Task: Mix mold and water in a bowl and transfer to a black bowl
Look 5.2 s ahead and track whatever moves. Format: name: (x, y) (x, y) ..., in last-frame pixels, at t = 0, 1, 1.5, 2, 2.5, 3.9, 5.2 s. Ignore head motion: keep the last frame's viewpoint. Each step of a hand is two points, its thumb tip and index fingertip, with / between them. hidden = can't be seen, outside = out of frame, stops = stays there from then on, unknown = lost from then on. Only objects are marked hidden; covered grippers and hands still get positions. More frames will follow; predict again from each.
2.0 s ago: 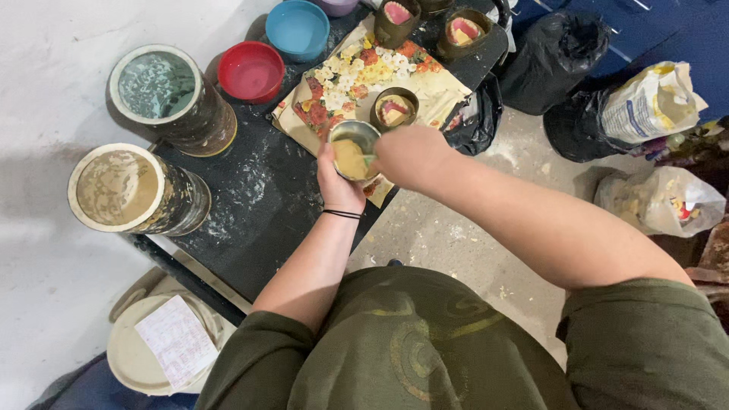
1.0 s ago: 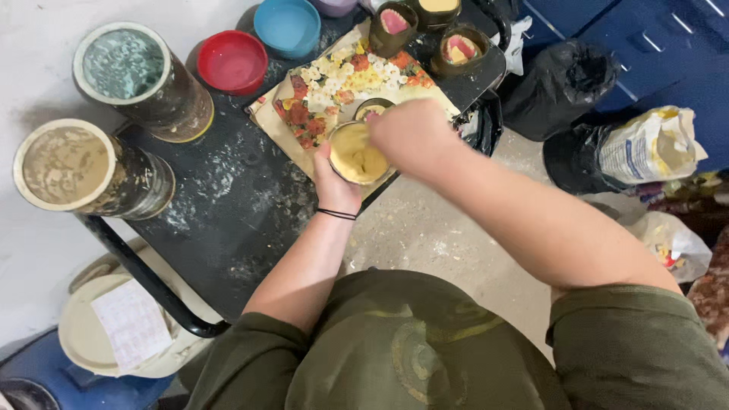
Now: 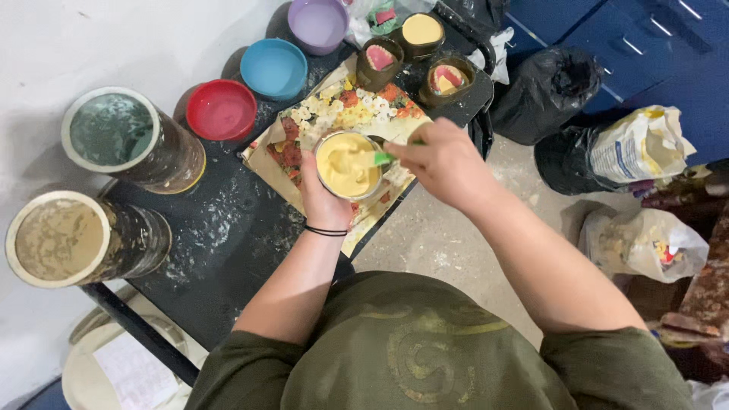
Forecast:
small metal mixing bowl: (349, 165) (333, 168) (353, 170) (337, 162) (331, 153) (315, 147) (299, 152)
green spatula: (385, 158) (406, 161) (356, 138) (372, 152) (360, 142) (405, 145) (393, 152)
left hand: (310, 153)/(327, 140) (295, 161)/(308, 147) (329, 170)/(325, 148) (310, 157)/(303, 154) (301, 147)/(297, 129) (281, 142)/(286, 134) (258, 150)/(281, 146)
right hand: (399, 151)/(391, 145) (432, 158)/(436, 162) (403, 123)/(378, 120) (377, 148)/(396, 156) (373, 138)/(390, 141) (413, 152)/(410, 143) (407, 157)/(398, 147)

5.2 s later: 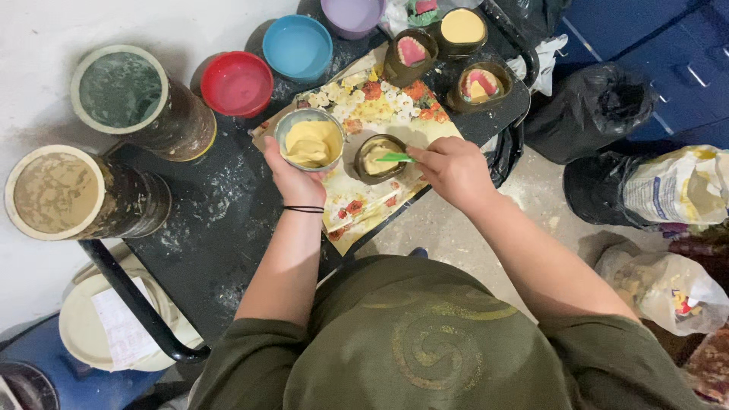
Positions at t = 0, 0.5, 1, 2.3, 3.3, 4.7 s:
small metal mixing bowl: (310, 140) (329, 135) (354, 137) (318, 130) (347, 132) (322, 147)
green spatula: (407, 157) (415, 146) hidden (416, 150) (368, 167) (410, 149)
left hand: (266, 133)/(292, 131) (295, 128)/(306, 117) (327, 119)/(327, 107) (281, 120)/(291, 107) (318, 126)/(321, 104) (280, 137)/(301, 125)
right hand: (420, 165)/(412, 152) (423, 153)/(416, 140) (411, 123)/(408, 125) (431, 158)/(424, 147) (383, 178)/(378, 173) (435, 155)/(418, 149)

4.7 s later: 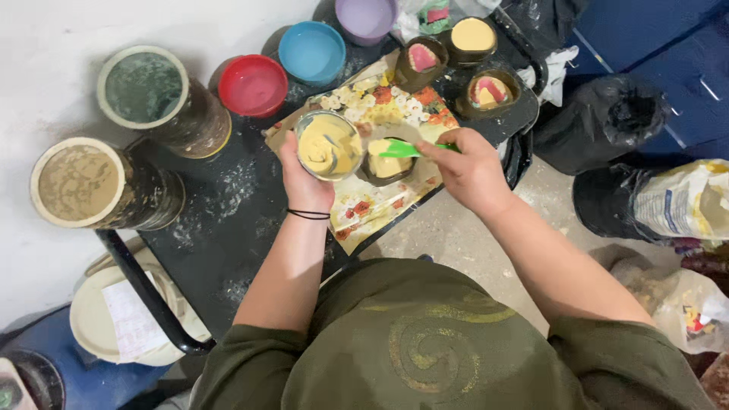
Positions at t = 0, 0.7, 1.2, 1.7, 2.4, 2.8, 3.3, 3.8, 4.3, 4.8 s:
small metal mixing bowl: (329, 146) (260, 181) stops
green spatula: (415, 149) (309, 167) (252, 187) stops
left hand: (288, 134)/(309, 124) (228, 193)/(231, 182) (294, 225)/(294, 230) (363, 164)/(353, 163) (360, 151)/(357, 150) stops
right hand: (439, 155)/(422, 148) (307, 180)/(303, 184) (284, 185)/(270, 165) (403, 149)/(404, 145) (410, 148)/(413, 149) (410, 149)/(410, 152) (414, 147)/(412, 149) stops

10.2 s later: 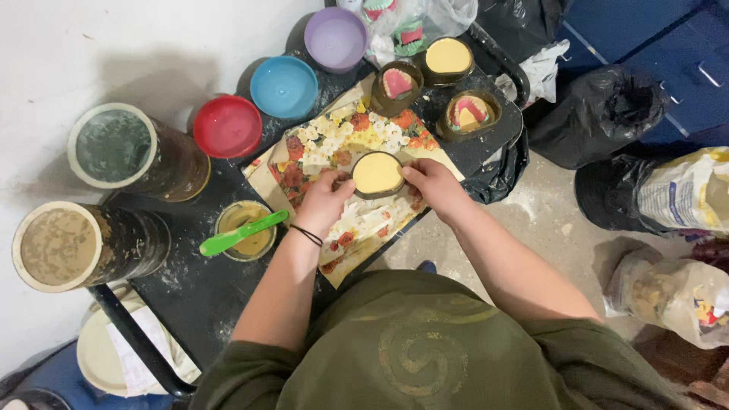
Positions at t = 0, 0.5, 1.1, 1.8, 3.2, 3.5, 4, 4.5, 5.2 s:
small metal mixing bowl: (246, 230) (246, 230) (246, 230) (246, 230) (246, 230) (246, 230) (246, 230) (252, 226) (262, 223)
green spatula: (244, 232) (244, 232) (244, 232) (244, 232) (244, 232) (244, 232) (244, 232) (249, 230) (259, 220)
black bowl-shaped dental flask: (377, 175) (380, 177) (380, 179) (382, 179) (381, 175) (380, 176) (379, 180) (367, 195) (364, 197)
left hand: (350, 181)/(343, 178) (355, 182)/(349, 182) (356, 184)/(353, 183) (355, 185)/(350, 182) (358, 180)/(355, 180) (357, 180)/(353, 180) (353, 189)/(338, 182) (263, 220)/(234, 199) (272, 241)/(234, 189)
right hand: (403, 170)/(404, 173) (409, 170)/(410, 172) (404, 172)/(405, 174) (409, 172)/(409, 174) (407, 169)/(409, 171) (407, 170)/(408, 172) (403, 165)/(412, 177) (317, 166)/(340, 183) (321, 239)/(309, 238)

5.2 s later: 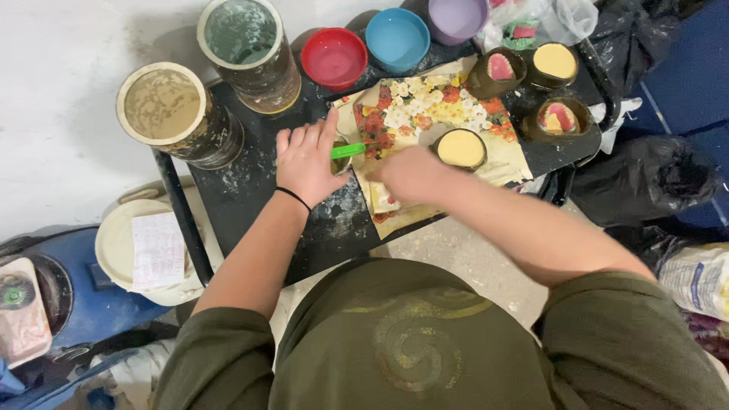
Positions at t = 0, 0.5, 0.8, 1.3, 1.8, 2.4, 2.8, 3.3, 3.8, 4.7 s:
left hand: (343, 174)/(332, 111) (346, 179)/(336, 112) (346, 181)/(335, 113) (344, 175)/(333, 110) (347, 178)/(333, 111) (437, 151)/(427, 147) (435, 146)/(425, 145) (435, 150)/(427, 150) (436, 146)/(429, 145) (434, 151)/(427, 151)
right hand: (389, 186)/(377, 183) (447, 188)/(435, 174) (460, 191)/(469, 186) (377, 198)/(347, 167) (386, 210)/(366, 191) (484, 155)/(482, 157) (480, 156)/(477, 158) (486, 157)/(483, 159) stops

